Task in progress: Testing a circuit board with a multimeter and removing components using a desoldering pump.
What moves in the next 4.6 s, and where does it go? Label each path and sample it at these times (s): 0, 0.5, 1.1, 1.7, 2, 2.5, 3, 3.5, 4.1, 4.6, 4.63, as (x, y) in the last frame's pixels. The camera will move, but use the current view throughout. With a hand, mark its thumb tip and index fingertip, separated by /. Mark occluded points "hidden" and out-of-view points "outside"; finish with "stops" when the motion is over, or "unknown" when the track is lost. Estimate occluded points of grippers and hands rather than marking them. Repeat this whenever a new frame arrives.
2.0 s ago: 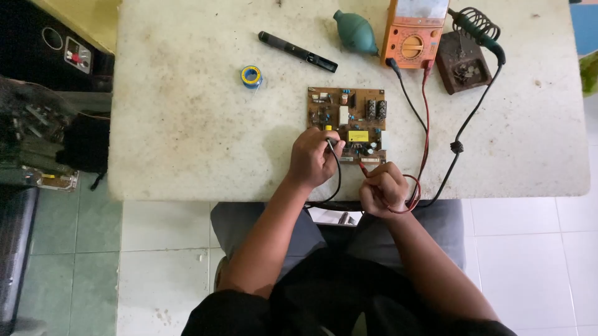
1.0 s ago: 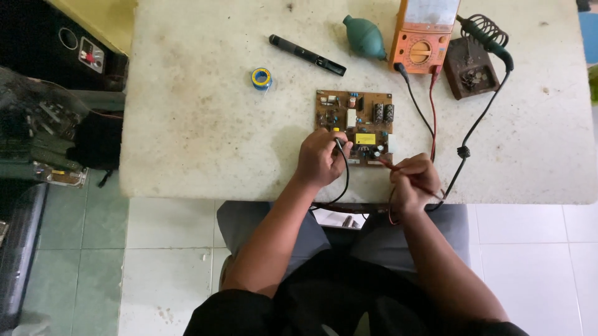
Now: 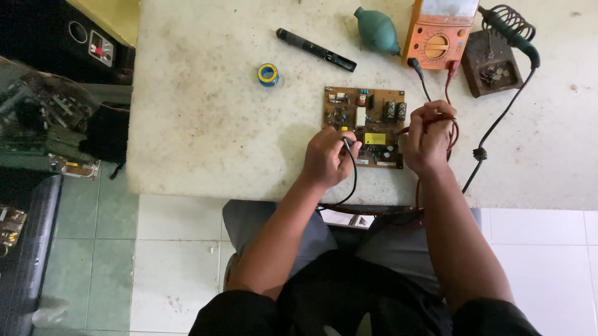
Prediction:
red multimeter probe: (416, 126) (416, 125) (416, 126) (417, 126) (417, 126) (416, 126) (417, 126) (417, 127) (418, 125) (450, 97) (449, 96)
black multimeter probe: (346, 143) (346, 144) (345, 143) (345, 143) (345, 144) (344, 143) (306, 126) (305, 125) (311, 117) stops
left hand: (358, 144)/(356, 141) (358, 144)/(355, 142) (358, 144)/(356, 141) (358, 145)/(356, 142) (358, 144)/(357, 142) (358, 144)/(356, 142) (316, 122)/(316, 116) (315, 116)/(314, 115) stops
right hand: (418, 115)/(427, 105) (411, 114)/(411, 114) (411, 116)/(416, 116) (412, 116)/(417, 116) (413, 116)/(416, 117) (411, 117)/(416, 118) (412, 118)/(416, 118) (414, 117)/(418, 118) (414, 115)/(417, 116) (450, 91)/(455, 93) (446, 94)/(450, 96)

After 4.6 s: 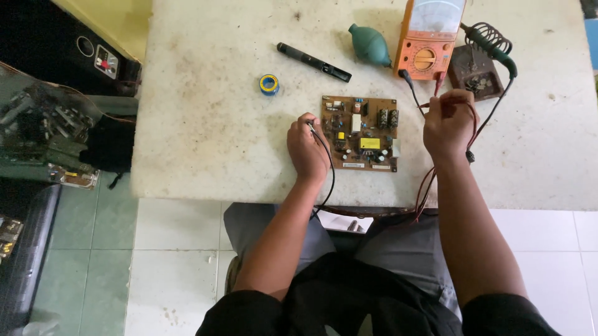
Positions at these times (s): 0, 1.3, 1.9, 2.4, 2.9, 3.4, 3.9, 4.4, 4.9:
green rubber bulb pump: (370, 47) (364, 41) (387, 67) (401, 100) (398, 105) (395, 108) (396, 105) (395, 108) (399, 95)
left hand: (315, 119)/(315, 122) (312, 132)/(301, 118) (314, 131)/(301, 116) (317, 131)/(306, 117) stops
right hand: (434, 102)/(438, 104) (355, 58)/(370, 27) (364, 80)/(385, 63) (384, 110)/(401, 103) (386, 113)/(402, 107) (386, 118)/(405, 109) (387, 111)/(402, 109) (390, 111)/(404, 110) (388, 103)/(407, 99)

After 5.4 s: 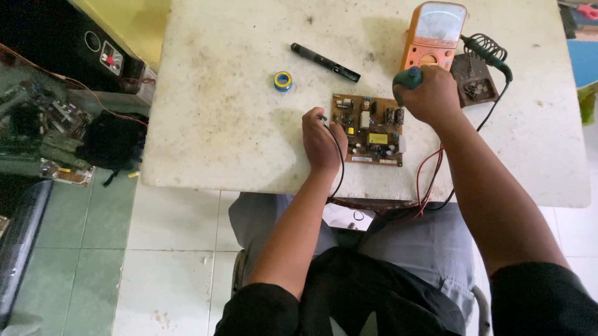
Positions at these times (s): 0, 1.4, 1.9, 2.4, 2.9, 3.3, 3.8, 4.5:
green rubber bulb pump: (406, 81) (433, 138) (443, 157) (428, 165) (439, 159) (431, 162) (429, 165) (426, 164)
right hand: (397, 90)/(414, 86) (422, 138)/(437, 142) (421, 157)/(442, 140) (406, 166)/(431, 152) (416, 158)/(444, 146) (413, 159)/(435, 151) (414, 159)/(430, 158) (409, 168)/(433, 151)

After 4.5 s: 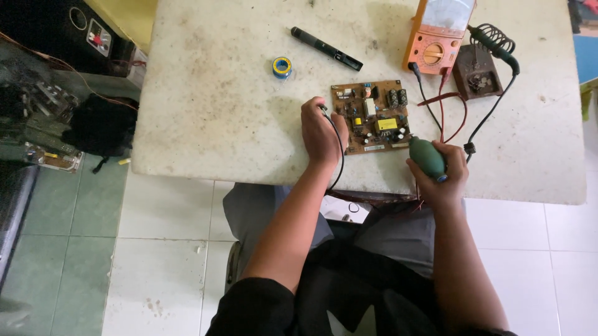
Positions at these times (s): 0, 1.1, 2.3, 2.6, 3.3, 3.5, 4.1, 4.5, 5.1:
green rubber bulb pump: (427, 158) (421, 173) (400, 160) (403, 161) (414, 116) (409, 113) (403, 117) (405, 116) (402, 122)
right hand: (409, 161)/(435, 145) (409, 169)/(419, 171) (392, 161)/(401, 156) (395, 158)/(406, 157) (399, 128)/(415, 108) (396, 125)/(412, 108) (397, 126)/(414, 118) (398, 126)/(416, 118) (393, 133)/(411, 124)

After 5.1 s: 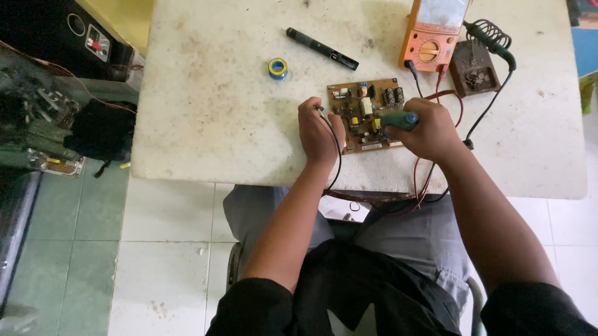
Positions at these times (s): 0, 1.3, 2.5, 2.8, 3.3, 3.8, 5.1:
green rubber bulb pump: (398, 121) (402, 123) (412, 159) (412, 159) (389, 166) (388, 163) (380, 123)
right hand: (389, 132)/(407, 123) (392, 131)/(414, 126) (399, 159)/(414, 158) (398, 158)/(416, 157) (376, 172)/(400, 159) (379, 165)/(393, 162) (373, 128)/(381, 114)

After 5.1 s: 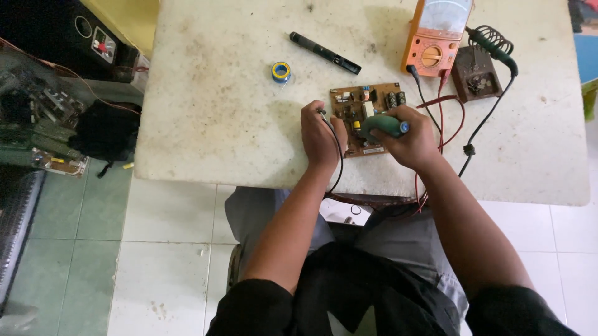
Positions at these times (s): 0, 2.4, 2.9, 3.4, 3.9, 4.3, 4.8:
green rubber bulb pump: (382, 127) (376, 87) (388, 82) (372, 84) (386, 75) (382, 73) (381, 69)
left hand: (330, 118)/(321, 104) (437, 306)/(434, 280) (298, 109)/(289, 118) stops
right hand: (375, 131)/(383, 117) (369, 99)/(386, 90) (374, 93)/(397, 82) (367, 91)/(383, 84) (376, 85)/(398, 77) (372, 82)/(394, 77) (372, 79)/(390, 77)

